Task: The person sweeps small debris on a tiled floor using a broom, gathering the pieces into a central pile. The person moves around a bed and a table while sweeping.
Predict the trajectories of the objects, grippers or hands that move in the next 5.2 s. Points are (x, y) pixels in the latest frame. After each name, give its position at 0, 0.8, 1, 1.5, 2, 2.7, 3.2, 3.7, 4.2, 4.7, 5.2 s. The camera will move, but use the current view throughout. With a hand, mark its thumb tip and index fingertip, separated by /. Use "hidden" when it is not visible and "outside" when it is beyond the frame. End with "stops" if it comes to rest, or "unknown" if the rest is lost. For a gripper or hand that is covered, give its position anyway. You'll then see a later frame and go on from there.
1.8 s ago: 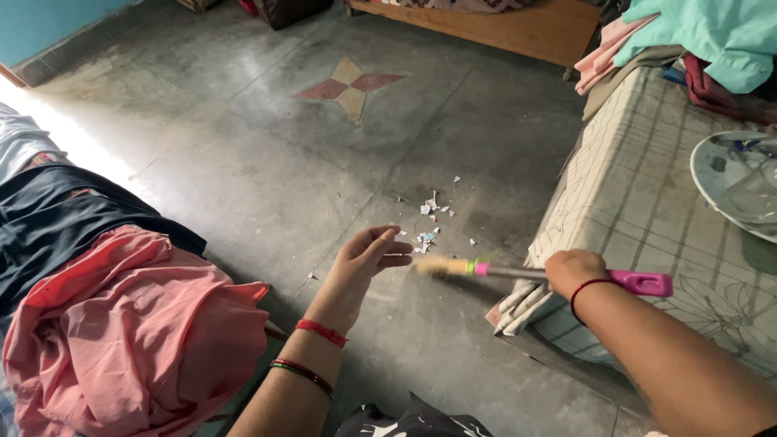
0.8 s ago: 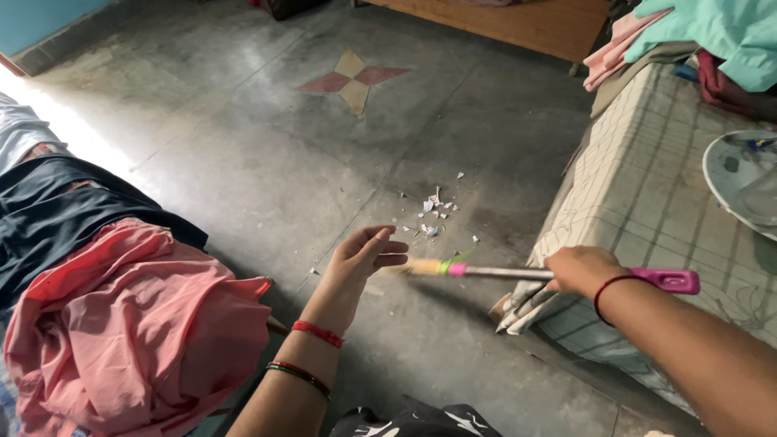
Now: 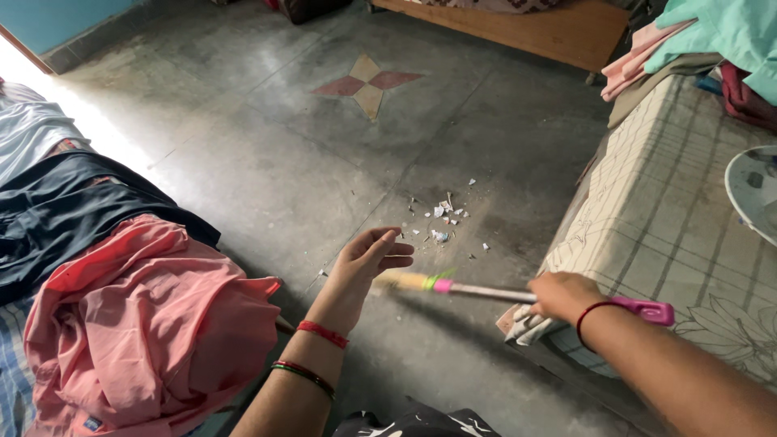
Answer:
grass broom with pink handle: (510, 295) (484, 304) (452, 341) (487, 301) (465, 340) (459, 288) (402, 271) (373, 289) (411, 296) (373, 267) (389, 292)
pile of white paper scraps: (443, 218) (443, 218) (443, 218) (443, 218) (443, 218) (443, 218) (391, 195) (347, 172) (347, 172) (345, 169) (356, 172)
left hand: (389, 235)/(401, 232) (369, 237)/(382, 232) (364, 236)/(375, 230) (363, 234)/(377, 228) (361, 234)/(375, 228) (338, 194)/(358, 194) (286, 180)/(308, 182) (283, 184)/(305, 186) (282, 180)/(306, 183) (288, 177)/(311, 181) (301, 177)/(324, 181)
right hand: (535, 312)/(539, 299) (510, 321)/(515, 307) (480, 350)/(482, 332) (513, 323)/(519, 310) (495, 352)/(497, 334) (438, 291)/(438, 297) (394, 287)/(395, 298) (364, 290)/(365, 299) (388, 298)/(387, 302) (365, 293)/(369, 298) (383, 298)/(385, 306)

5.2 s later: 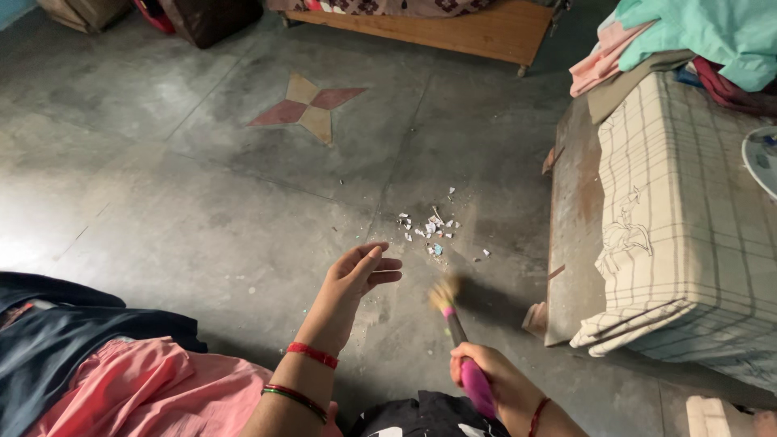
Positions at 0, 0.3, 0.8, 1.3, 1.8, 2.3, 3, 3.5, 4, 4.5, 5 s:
grass broom with pink handle: (459, 337) (463, 316) (477, 320) (524, 313) (493, 290) (507, 272) (527, 289) (509, 268) (496, 294) (495, 314) (478, 301)
pile of white paper scraps: (432, 229) (423, 227) (432, 220) (432, 220) (432, 220) (432, 220) (432, 220) (432, 220) (436, 214) (430, 209) (430, 209)
left hand: (374, 251)/(388, 246) (376, 249)/(389, 243) (377, 240)/(391, 235) (386, 236)/(398, 230) (413, 219)/(421, 218) (396, 223)/(400, 223) (390, 253)/(394, 255) (398, 234)/(403, 235) (379, 238)/(390, 234) (365, 241)/(379, 236) (346, 245)/(363, 238)
right hand: (456, 346)/(461, 354) (459, 342)/(462, 346) (471, 337)/(472, 344) (510, 326)/(509, 336) (493, 316)/(492, 325) (492, 257)/(488, 259) (507, 307)/(510, 312) (525, 326)/(528, 320) (503, 328)/(507, 333) (482, 331)/(485, 343) (475, 326)/(478, 328)

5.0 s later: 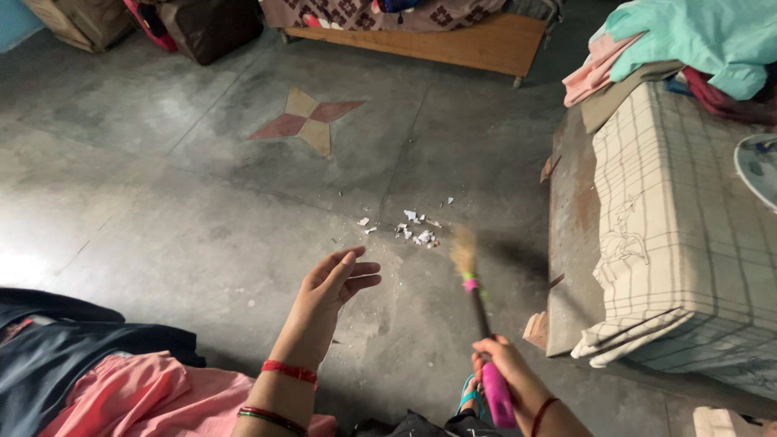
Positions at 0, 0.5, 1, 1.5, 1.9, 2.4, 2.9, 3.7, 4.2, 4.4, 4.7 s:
grass broom with pink handle: (481, 318) (466, 323) (503, 336) (455, 329) (414, 344) (439, 326) (516, 376) (523, 326) (501, 314) (511, 318) (478, 301)
pile of white paper scraps: (413, 229) (407, 228) (410, 214) stops
left hand: (346, 258)/(364, 252) (356, 257)/(371, 253) (375, 251)/(390, 248) (361, 262)/(377, 256) (281, 274)/(302, 269) (312, 272)/(331, 268) (332, 270)/(350, 268) (363, 245)/(380, 243) (370, 243)/(386, 241) (352, 240)/(368, 238) (379, 222)/(391, 221)
right hand: (476, 344)/(480, 345) (480, 346)/(482, 347) (482, 343)/(482, 348) (440, 343)/(444, 353) (370, 317)/(365, 323) (418, 326)/(418, 332) (472, 349)/(474, 353) (488, 334)/(489, 339) (488, 348)/(497, 343) (490, 346)/(493, 348) (495, 346)/(494, 320)

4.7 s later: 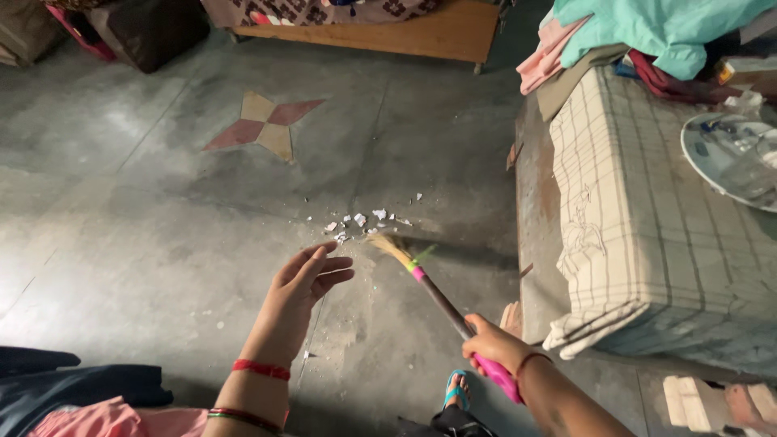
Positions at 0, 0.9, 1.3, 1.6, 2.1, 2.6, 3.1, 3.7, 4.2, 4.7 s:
grass broom with pink handle: (447, 307) (496, 277) (508, 270) (489, 253) (513, 248) (522, 234) (486, 235) (515, 207) (489, 189) (507, 180)
pile of white paper scraps: (359, 223) (397, 201) (411, 180) (402, 193) (374, 215) stops
left hand: (319, 254)/(336, 247) (402, 209)/(411, 207) (410, 191)/(417, 190) (423, 180)/(430, 181) (414, 190)/(418, 190) (424, 180)/(428, 183) (431, 175)/(433, 177) (422, 116)/(427, 125) (379, 119)/(384, 125) (397, 119)/(402, 127)
right hand: (466, 353)/(465, 324) (522, 314)/(516, 293) (512, 298)/(517, 291) (513, 280)/(510, 271) (513, 272)/(514, 273) (529, 256)/(530, 260) (509, 250)/(508, 245) (507, 218)/(512, 222) (461, 176)/(461, 177) (499, 195)/(502, 203)

